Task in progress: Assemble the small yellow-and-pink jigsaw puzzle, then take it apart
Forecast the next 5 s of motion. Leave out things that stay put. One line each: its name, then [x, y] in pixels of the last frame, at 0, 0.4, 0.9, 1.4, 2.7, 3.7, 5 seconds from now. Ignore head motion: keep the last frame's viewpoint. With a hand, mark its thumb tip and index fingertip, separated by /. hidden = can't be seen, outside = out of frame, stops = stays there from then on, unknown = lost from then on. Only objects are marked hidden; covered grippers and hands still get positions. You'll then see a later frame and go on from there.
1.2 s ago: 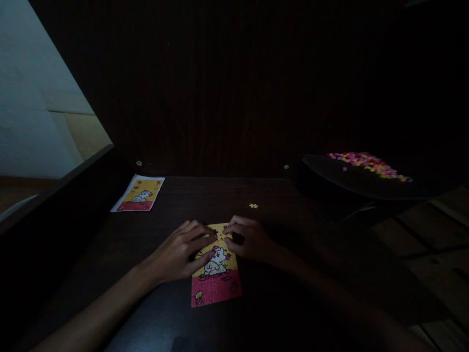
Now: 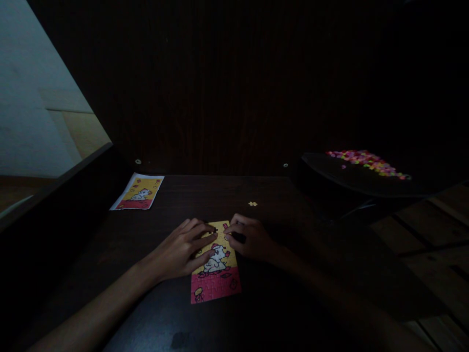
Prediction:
small yellow jigsaw piece: [222, 235] [221, 235] [222, 235] [229, 225] [226, 231] [222, 235] [222, 234]
right hand: [227, 237]/[223, 235] [225, 239]/[221, 234] [224, 238]/[222, 237] [229, 224]/[229, 229] [230, 234]/[224, 235] stops

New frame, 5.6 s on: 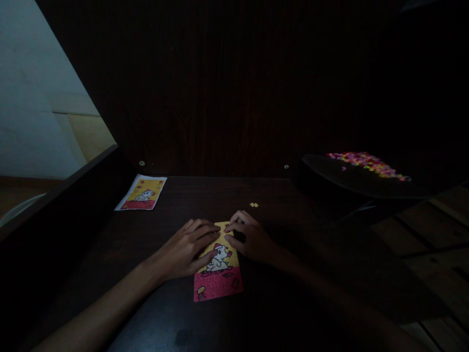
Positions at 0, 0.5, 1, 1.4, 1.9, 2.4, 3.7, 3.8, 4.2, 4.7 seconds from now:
small yellow jigsaw piece: [254, 205] [254, 205] [254, 205] [253, 206] [251, 206] [249, 205] [229, 223] [221, 226] stops
left hand: [215, 252]/[224, 237] [215, 252]/[223, 238] [216, 253]/[225, 238] [216, 251]/[226, 236] [216, 247]/[225, 234] [212, 248]/[215, 233] [207, 234]/[213, 226] [207, 235]/[213, 225] [208, 238]/[217, 230] [207, 238]/[216, 230]
right hand: [227, 237]/[224, 235] [227, 236]/[224, 235] [232, 237]/[227, 237] [247, 214]/[241, 212] [254, 208]/[253, 208] [252, 207]/[251, 206] [228, 224]/[226, 223] [224, 228]/[223, 227] stops

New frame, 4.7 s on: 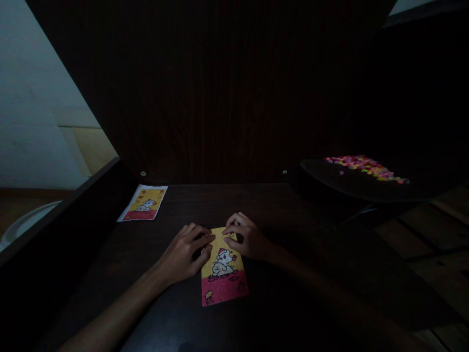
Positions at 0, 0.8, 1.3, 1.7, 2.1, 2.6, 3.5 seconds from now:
yellow-and-pink jigsaw puzzle: [224, 264] [224, 264] [224, 264] [222, 265] [222, 262] [221, 256] [220, 252]
left hand: [210, 247]/[218, 238] [209, 247]/[219, 239] [210, 247]/[219, 239] [209, 253]/[214, 235] [208, 282]/[212, 239] [209, 270]/[214, 234] [206, 273]/[210, 229]
right hand: [225, 238]/[222, 237] [226, 238]/[223, 236] [225, 239]/[223, 237] [233, 266]/[227, 228] [236, 288]/[225, 236] [234, 281]/[225, 232] [239, 276]/[232, 222]

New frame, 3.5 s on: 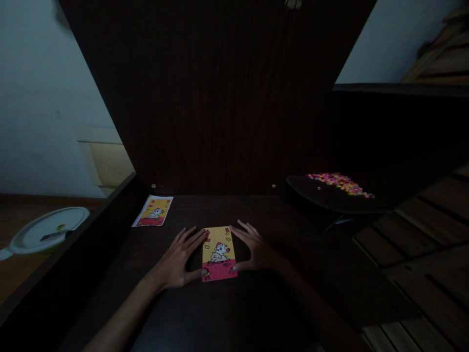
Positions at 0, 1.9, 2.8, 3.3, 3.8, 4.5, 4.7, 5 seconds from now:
yellow-and-pink jigsaw puzzle: [218, 253] [219, 240] stops
white-bordered reference picture card: [154, 211] [183, 204] [216, 198] stops
left hand: [207, 271]/[210, 234] [178, 208]/[175, 201] [207, 198]/[205, 201] [204, 198]/[203, 196] [203, 199]/[201, 197] [205, 199]/[205, 200] [203, 198]/[202, 196] unknown
right hand: [234, 274]/[229, 229] [237, 223]/[235, 221] [223, 201]/[224, 205] [224, 202]/[224, 206] [224, 202]/[223, 206] [230, 198]/[225, 199] [224, 211]/[222, 213] [214, 244]/[219, 230]

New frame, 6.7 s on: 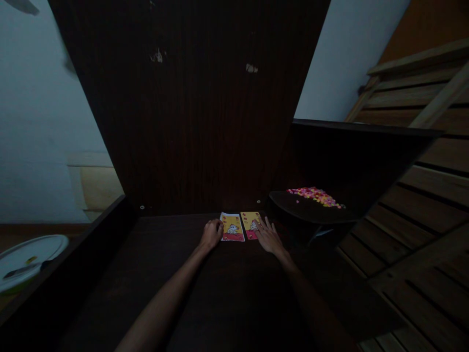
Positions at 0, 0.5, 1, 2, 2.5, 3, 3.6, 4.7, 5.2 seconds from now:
left hand: [225, 224]/[223, 219] [219, 221]/[220, 218] [191, 250]/[196, 237] [196, 295]/[204, 268] [197, 295]/[203, 268] unknown
right hand: [255, 229]/[253, 221] [256, 226]/[255, 216] [235, 249]/[231, 232] [215, 294]/[208, 268] stops

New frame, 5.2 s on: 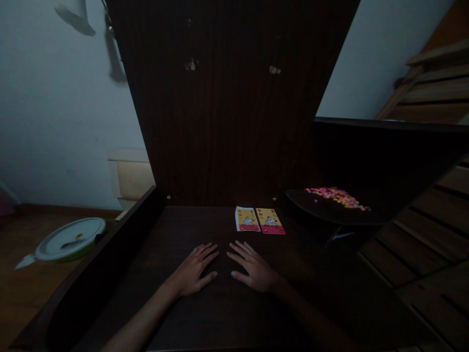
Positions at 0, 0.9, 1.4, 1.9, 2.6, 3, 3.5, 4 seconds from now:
yellow-and-pink jigsaw puzzle: [270, 220] [269, 220] [269, 220] [247, 222] [242, 223] [232, 235] [218, 238] [212, 231]
white-bordered reference picture card: [247, 219] [247, 219] [226, 218] [171, 218] [167, 218] stops
left hand: [216, 275]/[221, 254] [249, 235]/[252, 225] [227, 224]/[226, 218] [177, 220]/[175, 215] [230, 218]/[229, 211] [236, 230]/[234, 218] [223, 227]/[222, 221] [214, 213]/[213, 209]

